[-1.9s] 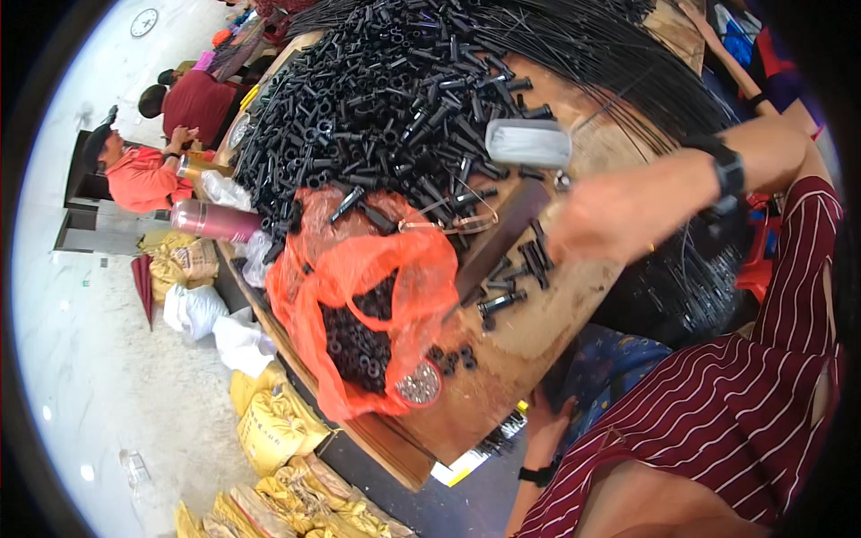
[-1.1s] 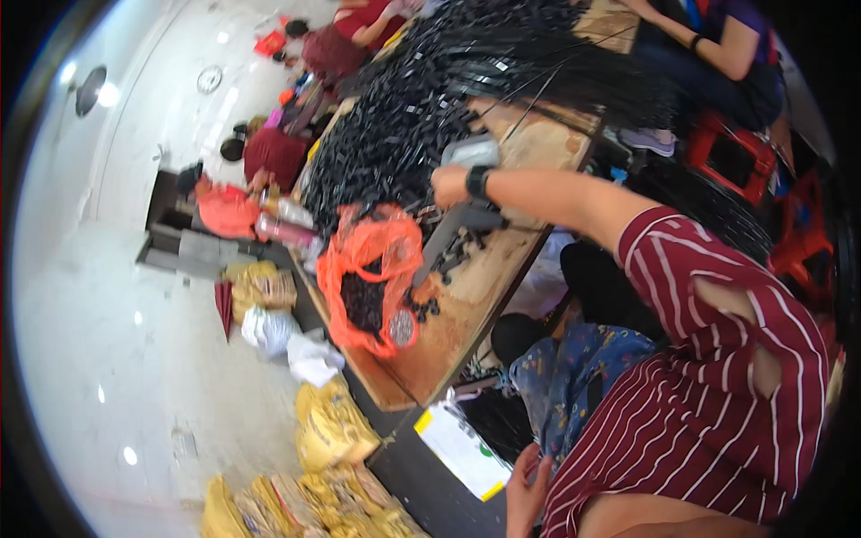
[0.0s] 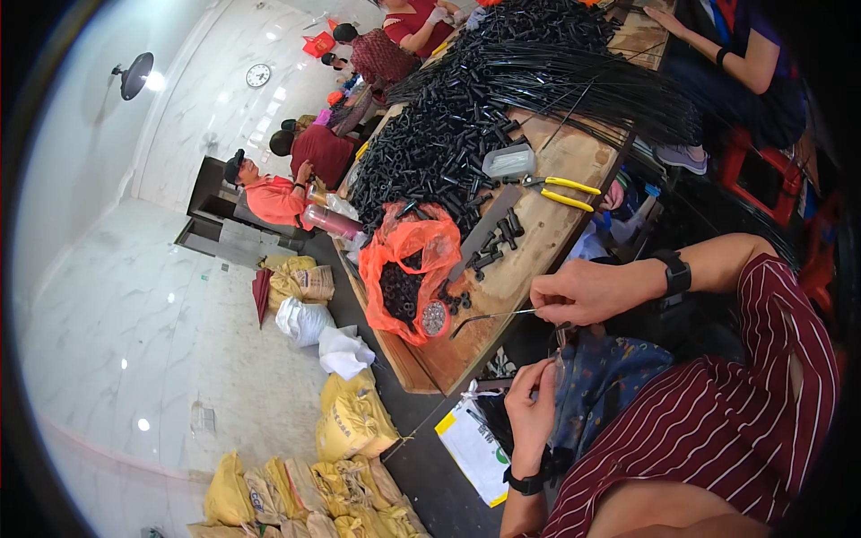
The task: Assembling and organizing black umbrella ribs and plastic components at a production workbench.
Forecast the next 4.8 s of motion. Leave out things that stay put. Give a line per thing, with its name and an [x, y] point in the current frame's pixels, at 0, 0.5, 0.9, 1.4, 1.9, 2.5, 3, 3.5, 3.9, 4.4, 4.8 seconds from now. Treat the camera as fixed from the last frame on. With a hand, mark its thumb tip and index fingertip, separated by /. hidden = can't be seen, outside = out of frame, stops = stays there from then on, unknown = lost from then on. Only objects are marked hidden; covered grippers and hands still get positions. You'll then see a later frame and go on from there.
metal-framed eyeglasses: [558, 344] [528, 349] [498, 388] [533, 407] [466, 313] [493, 290] [503, 313] hidden hidden hidden hidden
left hand: [552, 369]/[552, 361] [464, 391]/[452, 387] [452, 437]/[444, 430] [508, 456]/[505, 454] [423, 375]/[420, 369] [432, 385]/[417, 375] [436, 396]/[438, 395] [398, 471]/[336, 440] [427, 455]/[392, 418] [555, 459]/[550, 451] [559, 488]/[554, 484]
right hand: [549, 318]/[552, 310] [560, 297]/[549, 288] [533, 357]/[520, 339] [551, 384]/[543, 380] [516, 289]/[506, 280] [557, 261]/[543, 246] [598, 293]/[569, 276] [591, 259]/[576, 243] [565, 285]/[553, 270] [610, 236]/[600, 219] [596, 273]/[585, 264]

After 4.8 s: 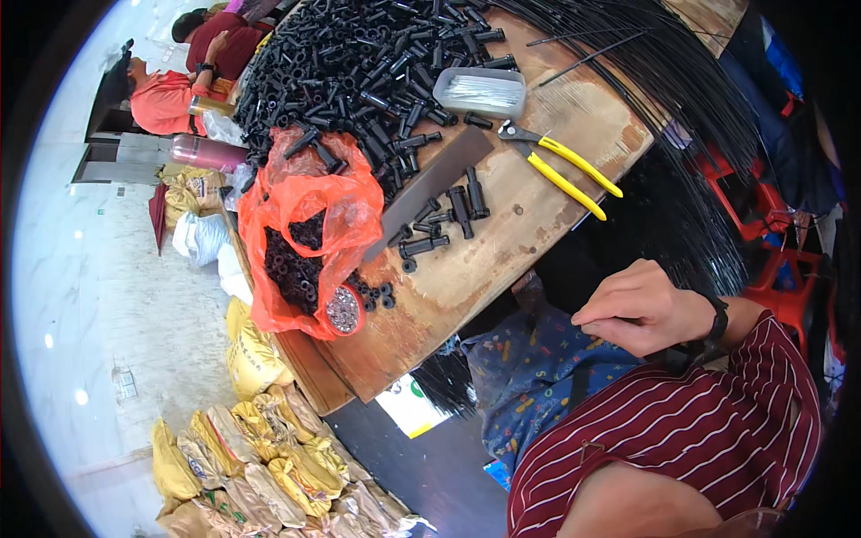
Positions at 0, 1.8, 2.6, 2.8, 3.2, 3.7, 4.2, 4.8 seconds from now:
left hand: [486, 464]/[480, 456] [437, 517]/[453, 516] outside/[411, 530] outside outside unknown
right hand: [591, 333]/[583, 322] [699, 376]/[694, 371] [666, 310]/[659, 307] [679, 357]/[664, 343] [616, 392]/[604, 361] [426, 128]/[424, 117] [400, 183]/[397, 147] [615, 88]/[644, 98]

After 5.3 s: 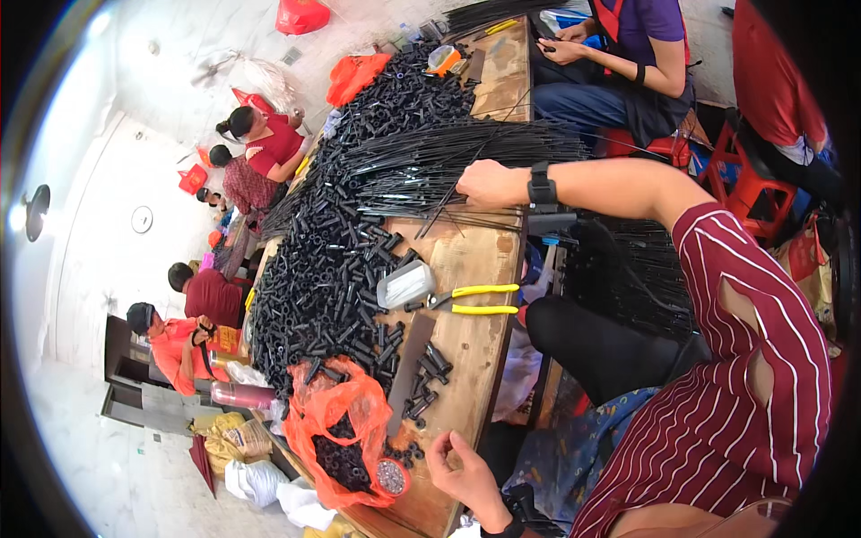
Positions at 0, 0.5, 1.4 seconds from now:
left hand: [454, 436]/[451, 436] [466, 415]/[466, 419] [450, 427]/[441, 431]
right hand: [473, 198]/[475, 191] [428, 175]/[424, 169] [467, 273]/[479, 266]

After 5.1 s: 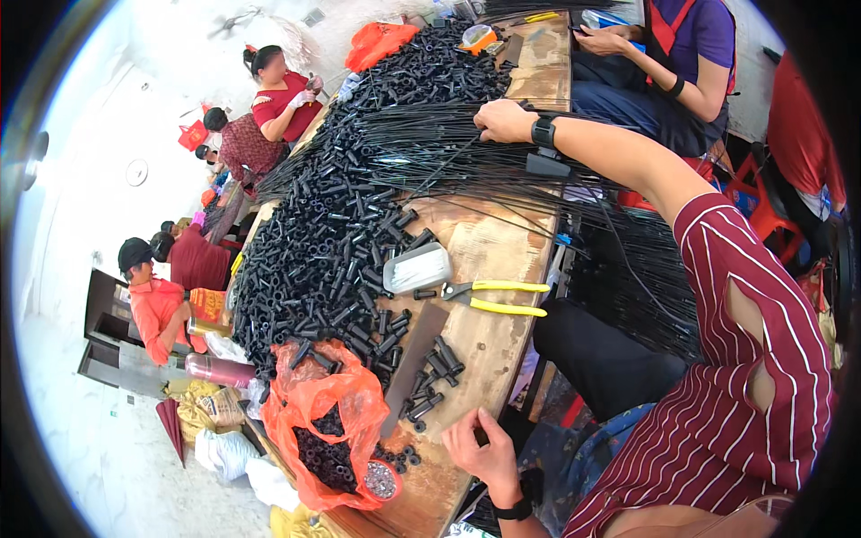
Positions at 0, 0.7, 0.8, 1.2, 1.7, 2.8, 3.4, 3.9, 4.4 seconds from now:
large pile of black umbrella ribs: [464, 155] [468, 158] [468, 158] [470, 178] [472, 184] [473, 190] [483, 169] stops
left hand: [481, 413]/[478, 415] [481, 419]/[479, 419] [478, 419]/[477, 421] [475, 417]/[469, 419] [472, 419]/[470, 420] [472, 415]/[471, 417] [478, 416]/[474, 416] [509, 455]/[506, 455] [512, 438]/[508, 439]
right hand: [483, 143]/[487, 129] [473, 113]/[501, 113] [472, 115]/[499, 118] [457, 146]/[479, 146] [454, 170]/[474, 166] [469, 148]/[479, 147] [472, 262]/[478, 238] [471, 214]/[468, 204] [468, 205]/[465, 199]

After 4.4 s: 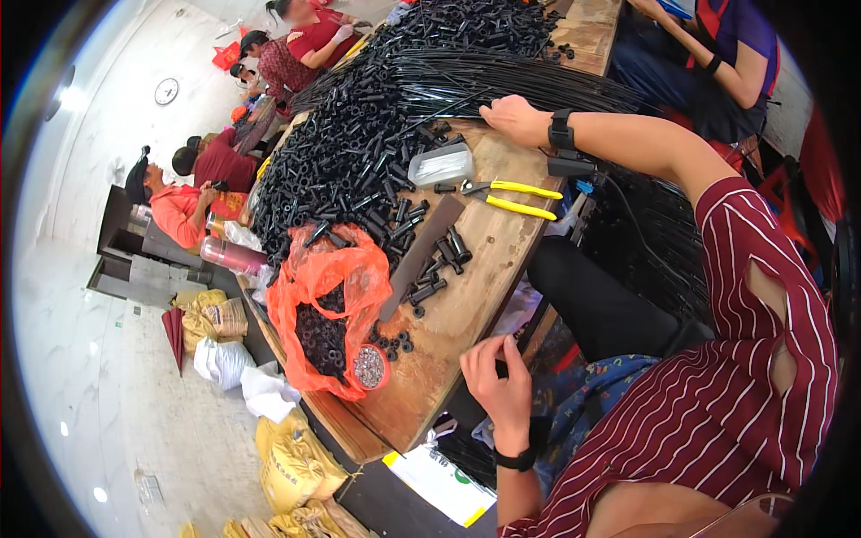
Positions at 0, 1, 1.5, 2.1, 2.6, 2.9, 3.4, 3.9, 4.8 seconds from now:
small bundle of black umbrella ribs: hidden [495, 119] [494, 126] [486, 131] [480, 127] [459, 116] [419, 43] [438, 88] [437, 154]
left hand: [507, 339]/[503, 339] [489, 268]/[466, 256] [484, 272]/[455, 263] [481, 271]/[452, 261] [482, 269]/[454, 260] [482, 270]/[454, 260] [474, 273]/[450, 264] [485, 269]/[461, 261] [512, 230]/[490, 215]
right hand: [498, 123]/[496, 117] [506, 129]/[515, 125] [472, 130]/[489, 138] [478, 134]/[491, 143] [468, 132]/[480, 143] [452, 122]/[453, 135] [405, 37]/[396, 47] [443, 95]/[443, 107] [459, 159]/[453, 156]

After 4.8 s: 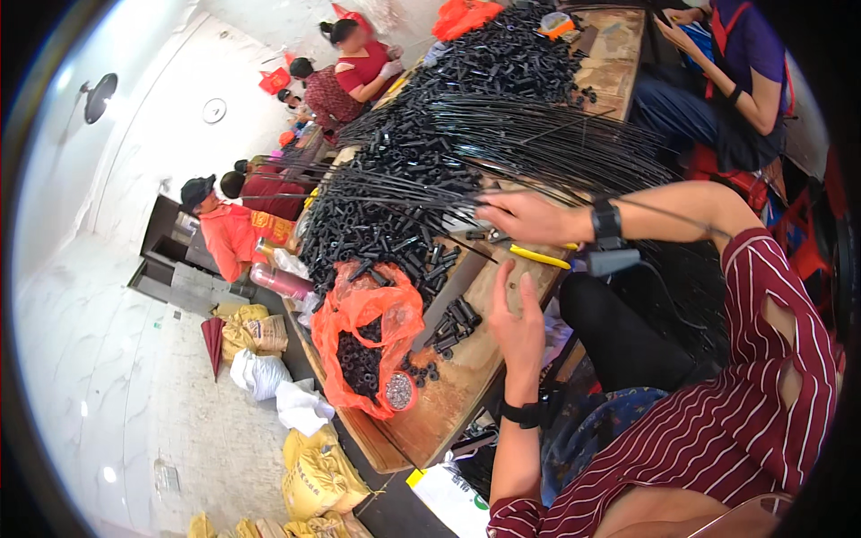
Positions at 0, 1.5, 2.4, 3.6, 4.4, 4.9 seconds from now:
small bundle of black umbrella ribs: [464, 208] [449, 274] [432, 252] [424, 254] [442, 246] [396, 160]
left hand: [525, 278]/[509, 263] [496, 285]/[501, 273] [510, 291]/[513, 277] [513, 293]/[518, 275] [514, 295]/[520, 278] [503, 326]/[497, 310]
right hand: [482, 214]/[479, 209] [525, 154]/[531, 152] [466, 240]/[484, 238] [415, 236]/[432, 222] [440, 261]/[451, 273] [382, 164]/[385, 179]

